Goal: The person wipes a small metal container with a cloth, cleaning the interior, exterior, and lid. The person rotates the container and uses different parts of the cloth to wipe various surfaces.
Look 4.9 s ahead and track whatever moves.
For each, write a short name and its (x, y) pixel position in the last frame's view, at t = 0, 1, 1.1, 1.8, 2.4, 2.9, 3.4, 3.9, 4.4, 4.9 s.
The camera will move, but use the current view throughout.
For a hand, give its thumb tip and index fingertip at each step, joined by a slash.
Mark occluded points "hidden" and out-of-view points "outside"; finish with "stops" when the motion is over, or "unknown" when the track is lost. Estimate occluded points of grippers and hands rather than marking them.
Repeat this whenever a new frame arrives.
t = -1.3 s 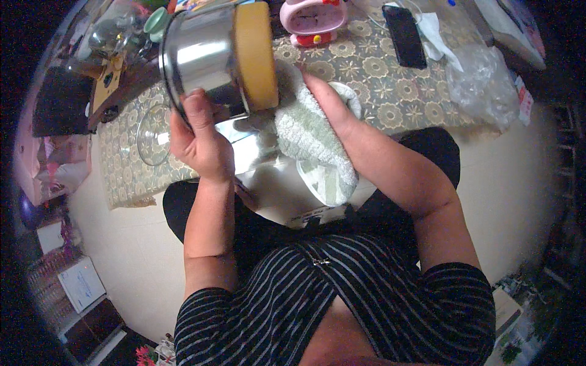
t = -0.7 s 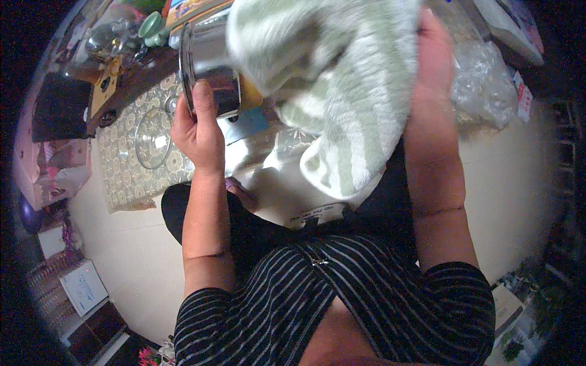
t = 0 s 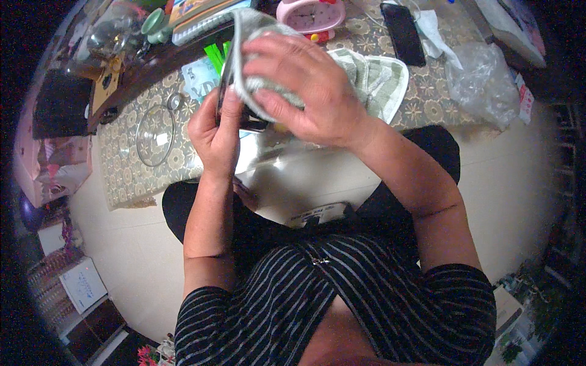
steel pot with yellow base: (249, 112) hidden hidden (269, 117) (269, 112) (270, 109) (273, 114) (257, 132) (270, 116) (265, 94)
green and white striped towel: (334, 78) (335, 83) (325, 82) (317, 116) (299, 106) (332, 110) (337, 112) (305, 147) (344, 124) (334, 118)
left hand: (234, 91)/(242, 92) (217, 89)/(244, 102) (214, 89)/(241, 96) (245, 97)/(263, 114) (253, 102)/(261, 115) (219, 102)/(240, 111) (232, 116)/(239, 108) (268, 121)/(264, 128) (223, 131)/(229, 124) (220, 115)/(226, 107)
right hand: (269, 93)/(255, 58) (263, 126)/(256, 110) (260, 134)/(253, 121) (276, 72)/(286, 43) (264, 94)/(263, 48) (306, 35)/(284, 30) (306, 48)/(292, 43) (283, 106)/(267, 84) (325, 55)/(285, 42) (298, 38)/(299, 30)

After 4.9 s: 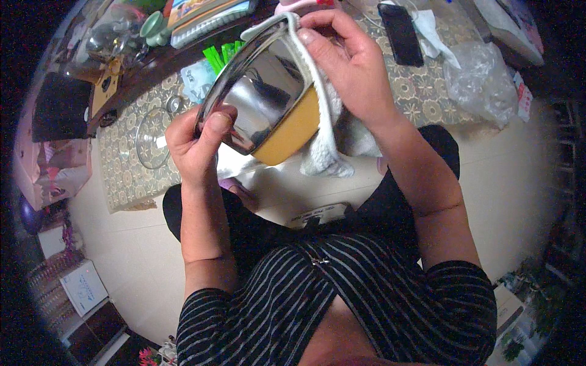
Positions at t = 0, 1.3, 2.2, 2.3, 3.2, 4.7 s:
steel pot with yellow base: (266, 96) (243, 87) (259, 78) (268, 74) (249, 67) (255, 67)
green and white striped towel: (334, 119) (303, 87) (329, 124) (322, 136) (354, 70) (331, 98)
left hand: (221, 118)/(227, 109) (217, 103)/(221, 94) (203, 124)/(218, 112) (223, 125)/(228, 111) (280, 107)/(261, 111) (290, 125)/(282, 108)
right hand: (298, 40)/(298, 32) (269, 91)/(272, 36) (327, 45)/(291, 54) (323, 57)/(285, 71) outside (312, 55)/(304, 25)

